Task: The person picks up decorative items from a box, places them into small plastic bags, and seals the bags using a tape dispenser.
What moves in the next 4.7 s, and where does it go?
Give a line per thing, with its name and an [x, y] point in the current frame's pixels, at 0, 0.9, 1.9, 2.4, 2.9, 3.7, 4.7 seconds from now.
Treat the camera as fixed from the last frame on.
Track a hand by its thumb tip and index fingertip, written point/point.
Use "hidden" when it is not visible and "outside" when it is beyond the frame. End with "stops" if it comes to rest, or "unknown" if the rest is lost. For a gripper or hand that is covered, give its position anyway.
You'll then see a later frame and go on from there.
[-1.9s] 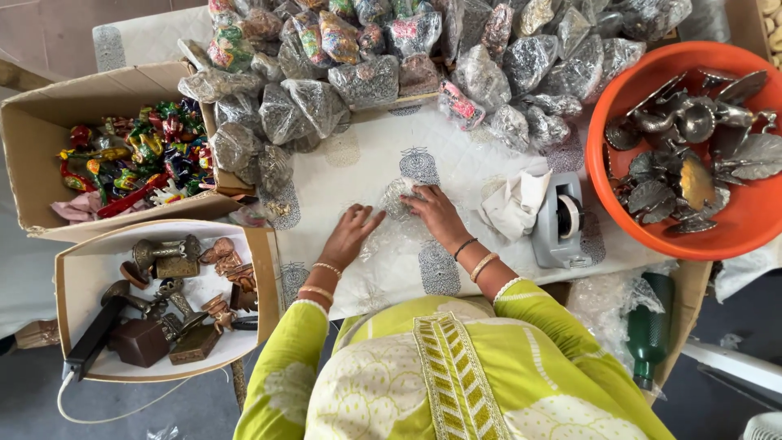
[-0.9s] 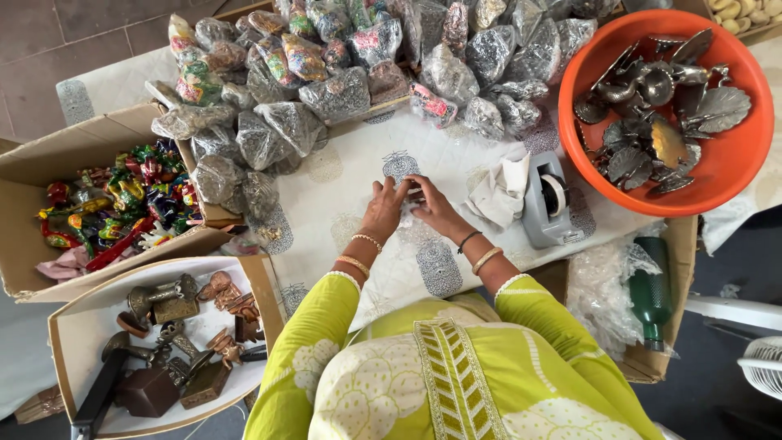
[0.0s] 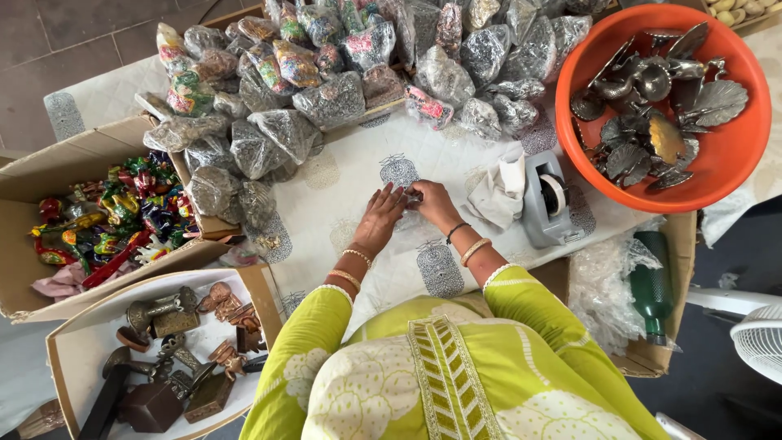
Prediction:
right hand: [406, 205]/[409, 194] [406, 221]/[413, 215] [414, 211]/[417, 195] [427, 195]/[426, 191] [422, 188]/[420, 182] [412, 215]/[414, 203] [430, 216]/[427, 208]

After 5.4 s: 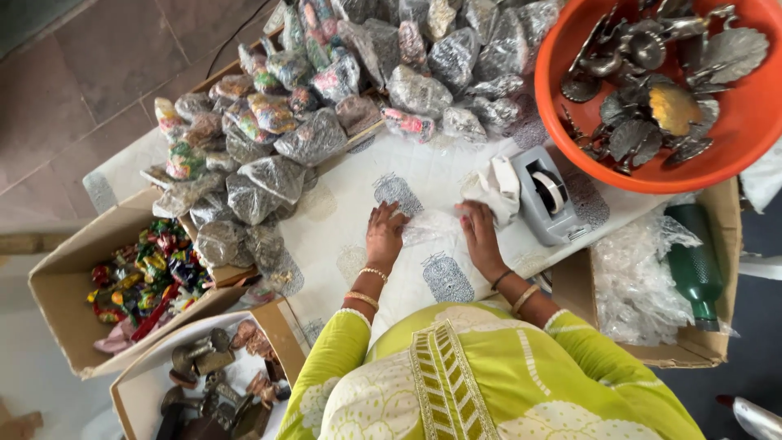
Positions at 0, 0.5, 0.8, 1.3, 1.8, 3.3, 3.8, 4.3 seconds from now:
small ornament in clear plastic wrap: [419, 224] [410, 224] [406, 232] [402, 235] [403, 226] [407, 226] [417, 235] [410, 232]
left hand: [400, 229]/[406, 224] [390, 240]/[407, 223] [392, 233]/[406, 222] [394, 231]/[401, 223] [397, 232]/[395, 225] [407, 243]/[407, 230] stops
right hand: [460, 222]/[457, 209] [414, 234]/[411, 211] [415, 235]/[409, 221] [406, 252]/[402, 230] [406, 237]/[406, 215] [411, 231]/[414, 214] [430, 256]/[424, 216] [419, 239]/[412, 220]

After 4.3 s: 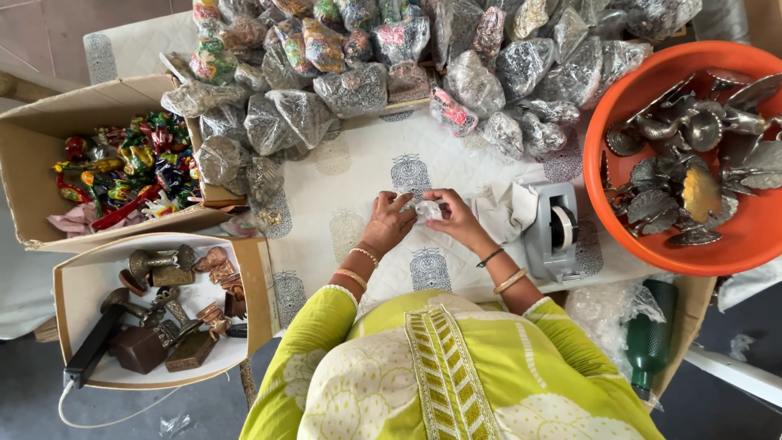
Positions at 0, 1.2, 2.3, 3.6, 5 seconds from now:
small ornament in clear plastic wrap: [422, 211] [423, 216] [424, 217] [409, 212] [404, 211]
left hand: [413, 222]/[417, 213] [414, 223]/[419, 212] [414, 223]/[419, 213] [412, 226]/[409, 195] [402, 210]/[399, 185]
right hand: [428, 221]/[428, 200] [450, 202]/[458, 199] [487, 211]/[482, 193] [413, 208]/[409, 193] [411, 212]/[407, 202]

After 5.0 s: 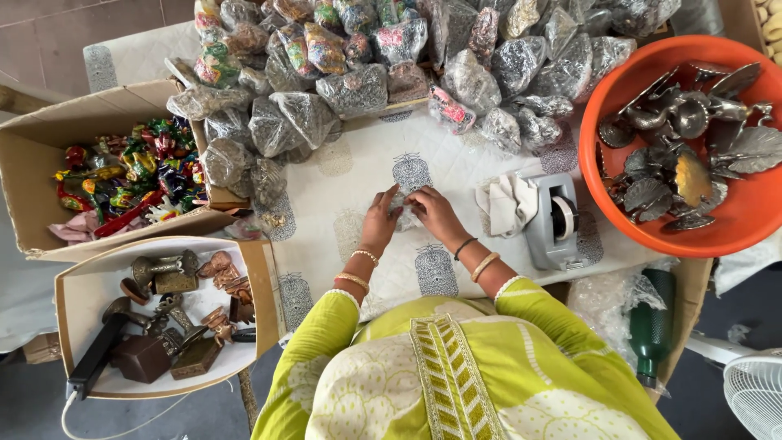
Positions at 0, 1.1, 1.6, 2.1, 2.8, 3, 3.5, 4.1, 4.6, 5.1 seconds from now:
left hand: [401, 211]/[398, 186] [403, 220]/[405, 198] [403, 221]/[402, 194] [401, 220]/[404, 205] [397, 214]/[397, 205] [399, 214]/[389, 182] [401, 211]/[401, 193] [399, 208]/[398, 189] [401, 205]/[402, 194] [389, 211]/[403, 196]

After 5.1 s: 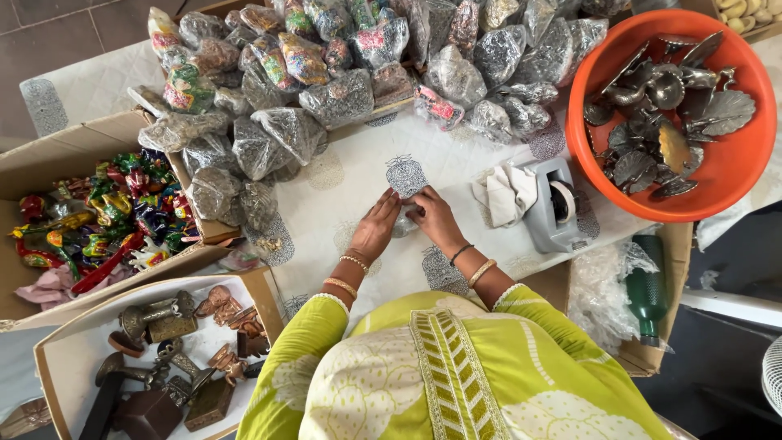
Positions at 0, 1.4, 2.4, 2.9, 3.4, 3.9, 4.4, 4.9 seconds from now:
strip of clear tape: hidden hidden [575, 236] [574, 246] [488, 224] [400, 202] [399, 203] hidden
right hand: [408, 214]/[404, 203] [603, 214]/[602, 211] [584, 234]/[583, 235] [577, 248]/[579, 246] [504, 252]/[506, 247] [400, 200]/[404, 200] [395, 202]/[402, 191] [399, 205]/[404, 198]

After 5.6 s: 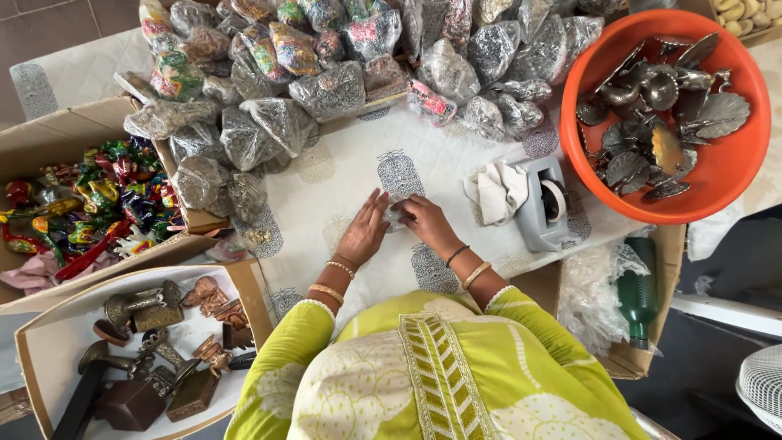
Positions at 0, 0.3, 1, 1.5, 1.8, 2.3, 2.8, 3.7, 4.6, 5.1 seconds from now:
left hand: [387, 224]/[388, 200] [383, 223]/[383, 207] [387, 213]/[384, 202] [390, 209]/[386, 205] [389, 210]/[381, 202] [388, 206]/[371, 185] [386, 210]/[391, 195] stops
right hand: [401, 220]/[396, 208] [401, 217]/[397, 209] [396, 210]/[395, 199] [399, 209]/[394, 202] [397, 207]/[397, 197] [397, 211]/[398, 189] [396, 215]/[403, 197] [607, 226]/[612, 222] [583, 240]/[582, 242] [575, 258]/[580, 257]

